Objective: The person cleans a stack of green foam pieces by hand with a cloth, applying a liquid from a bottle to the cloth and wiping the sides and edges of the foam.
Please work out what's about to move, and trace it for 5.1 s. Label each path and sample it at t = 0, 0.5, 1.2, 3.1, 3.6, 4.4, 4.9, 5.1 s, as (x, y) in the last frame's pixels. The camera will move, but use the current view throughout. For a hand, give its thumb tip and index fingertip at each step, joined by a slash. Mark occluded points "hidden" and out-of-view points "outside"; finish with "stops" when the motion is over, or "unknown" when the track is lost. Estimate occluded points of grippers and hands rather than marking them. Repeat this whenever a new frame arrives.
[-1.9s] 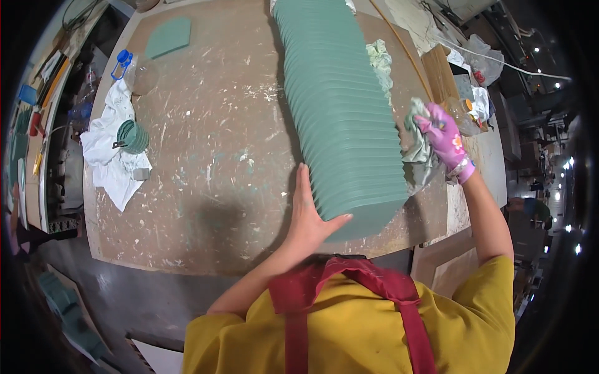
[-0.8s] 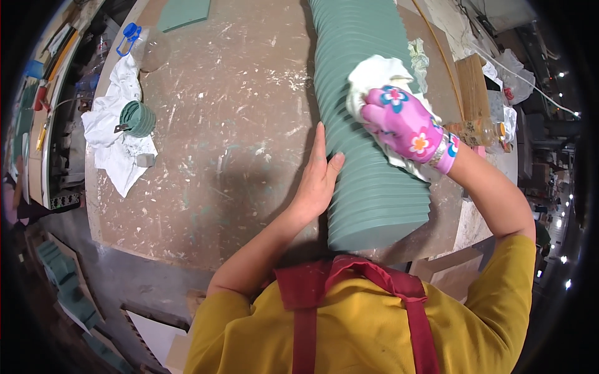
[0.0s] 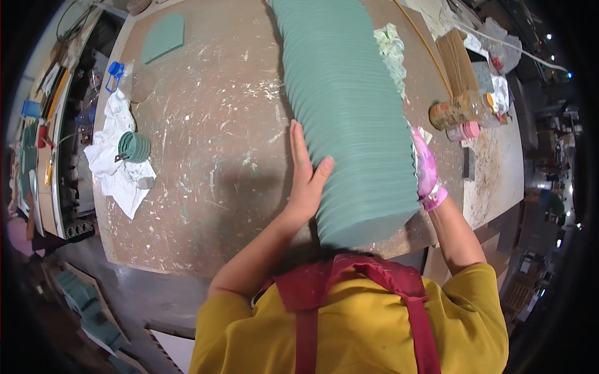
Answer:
stack of green foam pieces: (348, 117) (350, 116) (344, 118) (346, 100) (342, 98) (343, 102) (344, 91) (340, 95)
white wiping cloth: (419, 138) (361, 95) (316, 71) (362, 54) (347, 52) (317, 43) (358, 34) (330, 28)
left hand: (330, 158)/(297, 126) (338, 156)/(348, 130) (335, 146)/(293, 110) (338, 116)/(286, 83) (335, 115)/(286, 84) (328, 117)/(289, 90) (323, 81)/(285, 60) (318, 82)/(285, 59)
right hand: (413, 129)/(401, 124) (369, 132)/(362, 114) (324, 113)/(317, 107) (369, 72)/(372, 56) (362, 70)/(356, 53) (299, 72)/(290, 65) (352, 44)/(352, 34) (302, 48)/(299, 51)

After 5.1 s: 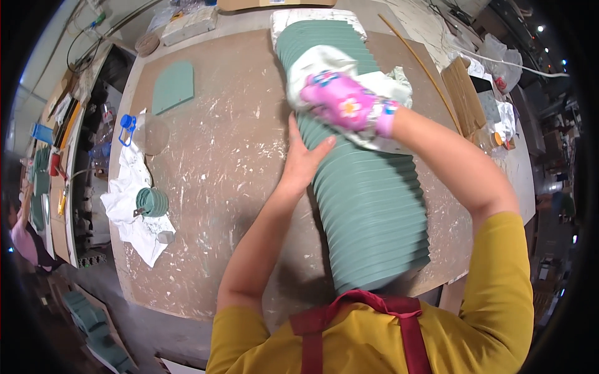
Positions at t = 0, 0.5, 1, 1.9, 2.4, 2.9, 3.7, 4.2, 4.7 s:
stack of green foam pieces: (354, 150) (359, 147) (360, 149) (359, 146) (363, 142) (357, 142) (358, 142) (357, 139) (358, 136)
white wiping cloth: (342, 82) (339, 76) (396, 79) (397, 90) (410, 92) (333, 59) (414, 90) (406, 91) (424, 89)
left hand: (333, 139)/(299, 113) (336, 139)/(301, 114) (334, 138)/(301, 114) (333, 138)/(299, 115) (339, 139)/(301, 115) (336, 141)/(302, 114) (330, 139)/(298, 114) (332, 105)/(298, 90) (332, 106)/(300, 90)
right hand: (315, 106)/(313, 108) (327, 97)/(321, 87) (388, 73)/(388, 64) (396, 120)/(392, 108) (407, 89)/(402, 76) (307, 94)/(306, 96) (400, 57)/(399, 55) (395, 65)/(392, 59) (403, 62)/(406, 55)

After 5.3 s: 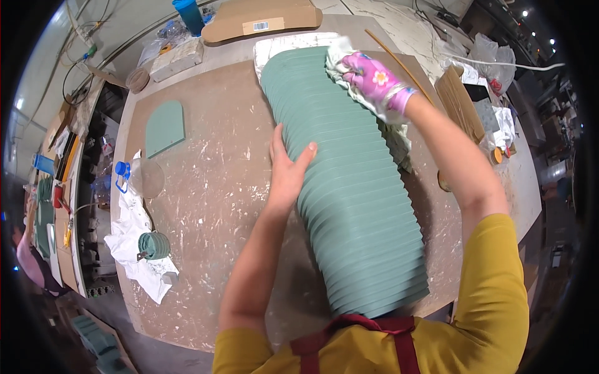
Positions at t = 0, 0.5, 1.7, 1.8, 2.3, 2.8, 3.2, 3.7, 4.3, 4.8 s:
white wiping cloth: (356, 79) (340, 66) (283, 63) (261, 74) (281, 54) (296, 53) (252, 91) (270, 56) (292, 65) (290, 52)
left hand: (312, 145)/(281, 128) (342, 118)/(296, 82) (292, 65)/(285, 54) (263, 95)/(259, 84) (281, 55)/(279, 48) (303, 52)/(299, 45) (252, 80)/(249, 78) (274, 57)/(271, 51) (298, 70)/(293, 56) (327, 58)/(321, 46)
right hand: (349, 78)/(347, 61) (372, 34)/(343, 49) (328, 109)/(338, 77) stops

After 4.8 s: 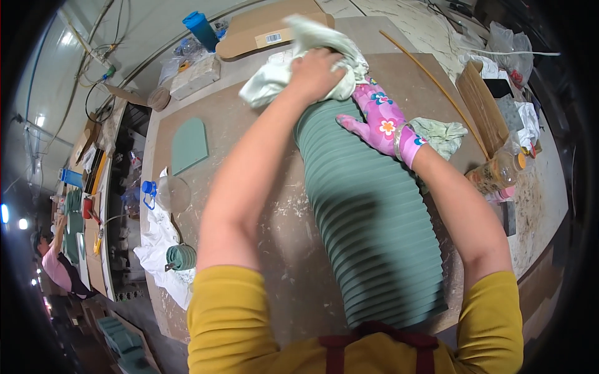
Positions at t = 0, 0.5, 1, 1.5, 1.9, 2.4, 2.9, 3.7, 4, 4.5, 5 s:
stack of green foam pieces: (363, 185) (368, 182) (370, 176) (377, 171) (374, 176) (369, 178) (371, 177) (376, 218) (372, 213) (371, 224) (369, 227)
white wiping cloth: (304, 64) (277, 129) (417, 90) (361, 66) (326, 69) (335, 59) (430, 115) (445, 270) (431, 258) (449, 255) (467, 225)
left hand: (341, 67)/(335, 54) (280, 124)/(274, 117) (316, 89)/(304, 71) (319, 91)/(284, 79) (315, 91)/(287, 86) (311, 92)/(284, 88) (310, 93)/(282, 89) (345, 307)/(312, 272) (373, 319)/(338, 289) (369, 319)/(331, 294) (367, 323)/(329, 300)
right hand: (342, 118)/(353, 85) (347, 115)/(355, 82) (431, 58)/(432, 45) (352, 68)/(361, 48) (333, 75)/(334, 56) (353, 73)/(357, 63) (420, 94)/(418, 84) (461, 260)/(449, 251) (435, 257)/(422, 249) (458, 248)/(449, 240) (473, 222)/(468, 208)

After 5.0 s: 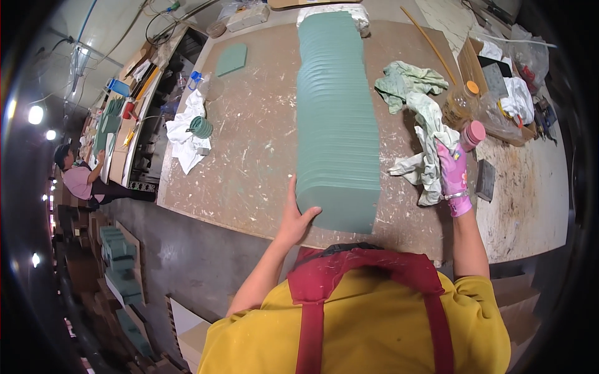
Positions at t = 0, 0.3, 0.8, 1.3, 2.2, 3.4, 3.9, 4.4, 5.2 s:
stack of green foam pieces: (337, 120) (337, 117) (337, 101) (332, 83) (333, 84) (335, 88) (338, 94) (344, 109) (338, 118)
white wiping cloth: (429, 150) (399, 146) (328, 59) (302, 57) (292, 61) (300, 39) (377, 30) (409, 82) (359, 65)
left hand: (319, 209)/(294, 175) (316, 208)/(291, 171) (313, 55)/(307, 28) (303, 65)/(305, 59) (298, 39)/(298, 41) (301, 41)/(297, 33) (332, 65)/(320, 41) (326, 66)/(317, 49) (330, 200)/(322, 151)
right hand: (434, 146)/(432, 135) (412, 164)/(414, 148) (380, 136)/(384, 108) (326, 114)/(337, 83) (328, 116)/(340, 82) (358, 126)/(367, 90) (363, 33)/(361, 30) (409, 74)/(414, 70) (358, 101)/(355, 84)

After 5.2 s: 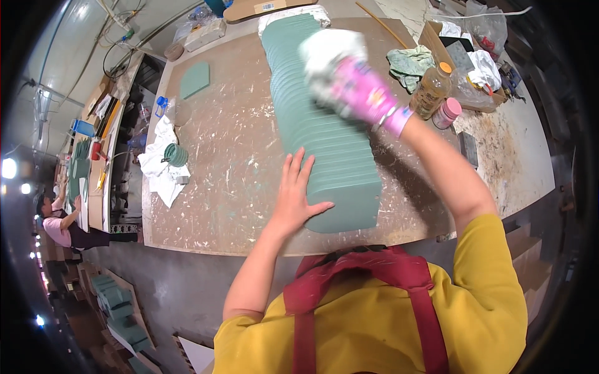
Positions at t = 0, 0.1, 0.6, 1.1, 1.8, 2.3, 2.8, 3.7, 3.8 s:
stack of green foam pieces: (318, 122) (319, 117) (319, 120) (320, 123) (321, 103) (328, 111) (341, 140) stops
white wiping cloth: (332, 65) (297, 133) (410, 130) (410, 140) (410, 140) (410, 140) (406, 134) (399, 123) (394, 118)
right hand: (337, 101)/(332, 85) (332, 127)/(323, 109) (419, 139)/(426, 116) (367, 188)/(376, 160) (374, 56)/(366, 60) (333, 32)/(321, 38) (350, 46)/(347, 48) (400, 101)/(397, 93) (397, 101)/(393, 94)

